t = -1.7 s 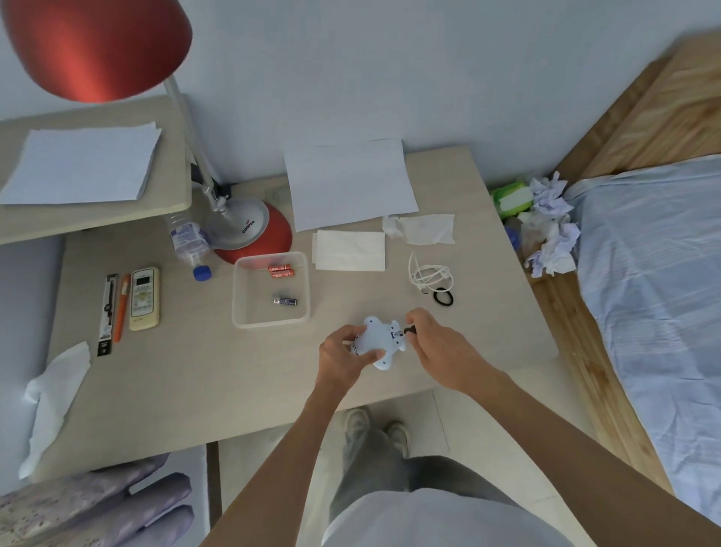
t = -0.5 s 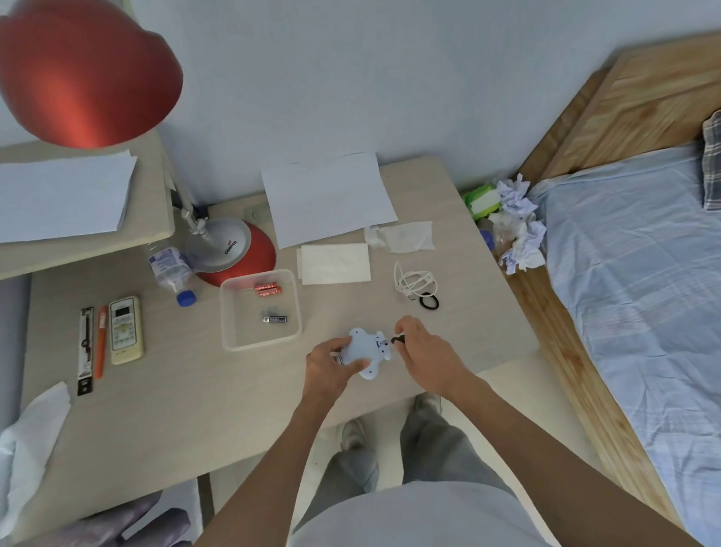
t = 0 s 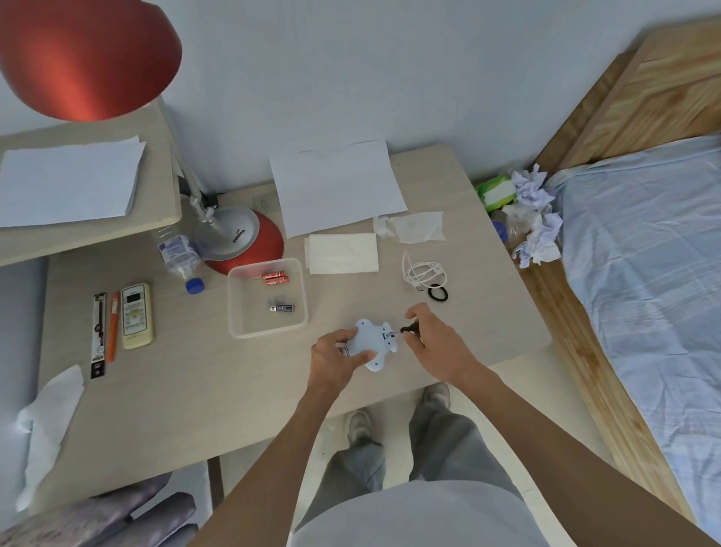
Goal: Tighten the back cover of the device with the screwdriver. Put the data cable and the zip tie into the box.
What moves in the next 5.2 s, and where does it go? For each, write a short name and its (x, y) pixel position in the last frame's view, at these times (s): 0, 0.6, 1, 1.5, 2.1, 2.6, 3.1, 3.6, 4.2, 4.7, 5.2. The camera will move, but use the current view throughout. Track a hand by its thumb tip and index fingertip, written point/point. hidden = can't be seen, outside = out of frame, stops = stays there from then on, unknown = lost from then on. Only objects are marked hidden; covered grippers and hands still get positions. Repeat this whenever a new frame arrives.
small black-handled screwdriver: (410, 328) (406, 329) (402, 331) (412, 332) (430, 322) (417, 334) stops
left hand: (375, 353)/(354, 333) (375, 352)/(354, 332) (376, 354)/(355, 333) (375, 355)/(355, 333) (373, 358)/(354, 334) (372, 366)/(354, 336) (382, 306)/(368, 273) (426, 279)/(417, 239) (422, 289)/(421, 263) (426, 292)/(413, 270) (419, 294)/(411, 274)
right hand: (408, 331)/(410, 320) (409, 333)/(407, 327) (403, 322)/(411, 325) (407, 326)/(425, 338) (434, 323)/(436, 326) (419, 339)/(430, 342) (446, 314)/(464, 283) (478, 295)/(500, 268) (445, 293)/(452, 287) (433, 293)/(442, 302) (437, 300)/(443, 307)

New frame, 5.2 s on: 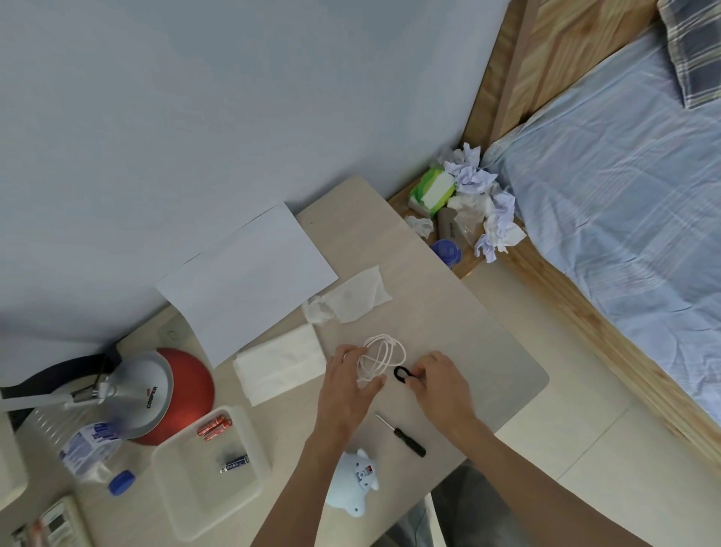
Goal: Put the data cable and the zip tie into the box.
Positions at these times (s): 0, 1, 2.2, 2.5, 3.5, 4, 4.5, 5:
coiled white data cable: (381, 355) (251, 423) (180, 481) (210, 457) (195, 488) stops
black loop tie: (403, 374) (344, 412) (225, 471) (249, 458) (252, 475) stops
left hand: (384, 376)/(369, 351) (268, 452)/(237, 423) (190, 511)/(164, 482) (218, 485)/(195, 457) (203, 501)/(161, 463) outside/(85, 537) (173, 545)/(123, 520) (191, 494)/(159, 480)
right hand: (408, 372)/(416, 377) (352, 398)/(360, 400) (230, 457)/(237, 456) (252, 450)/(263, 445) (256, 460)/(263, 444) (269, 506)/(277, 447) (397, 474)/(399, 424) (404, 443)/(409, 427)

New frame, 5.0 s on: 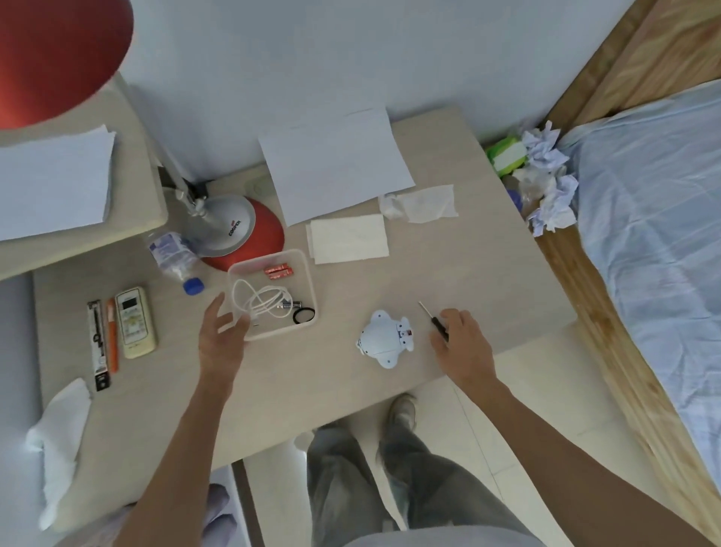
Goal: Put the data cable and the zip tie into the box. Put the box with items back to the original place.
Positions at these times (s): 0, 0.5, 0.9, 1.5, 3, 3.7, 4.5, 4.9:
small black-handled screwdriver: (436, 323) (430, 315) (432, 302) (437, 267) hidden hidden hidden hidden
coiled white data cable: (263, 300) (263, 300) (266, 301) (278, 298) outside hidden hidden hidden
black loop tie: (303, 315) (303, 315) (309, 315) (334, 318) outside hidden hidden hidden
clear square plastic box: (273, 294) (272, 294) (277, 295) (294, 292) outside hidden hidden hidden
left hand: (250, 312)/(224, 295) (249, 327)/(234, 294) (256, 319)/(238, 294) (264, 319)/(248, 287) outside unknown
right hand: (436, 332)/(443, 323) (438, 323)/(440, 324) (434, 306)/(435, 309) (436, 272)/(443, 275) unknown

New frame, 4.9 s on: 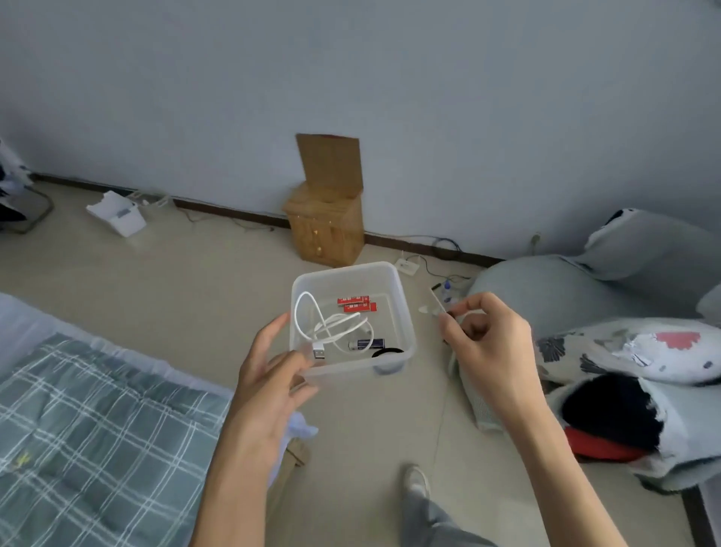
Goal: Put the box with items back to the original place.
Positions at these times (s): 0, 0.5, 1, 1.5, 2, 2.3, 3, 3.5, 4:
small black-handled screwdriver: (443, 309) (376, 182) (313, 121) (299, 105) (305, 87) (309, 88) (319, 138) (330, 191) (335, 203)
coiled white data cable: (332, 327) (299, 208) (251, 137) (258, 118) (275, 103) (278, 104) (291, 141) (303, 181) (308, 190)
black loop tie: (388, 354) (339, 219) (280, 145) (279, 126) (291, 108) (288, 111) (297, 148) (309, 187) (313, 196)
clear square plastic box: (351, 319) (312, 204) (261, 133) (265, 117) (281, 103) (283, 104) (296, 141) (307, 181) (312, 191)
left hand: (315, 353)/(302, 313) (288, 221)/(275, 203) (243, 147)/(234, 131) (250, 127)/(246, 114) (268, 107)/(266, 102) (269, 107)/(270, 101) (284, 145)/(286, 139) (298, 184)/(298, 178) (303, 192)/(303, 188)
right hand: (443, 316)/(453, 321) (376, 186)/(382, 188) (315, 125)/(318, 126) (300, 108)/(302, 110) (306, 89)/(308, 90) (309, 90)/(310, 91) (317, 138)/(319, 140) (329, 190)/(331, 192) (335, 201)/(337, 204)

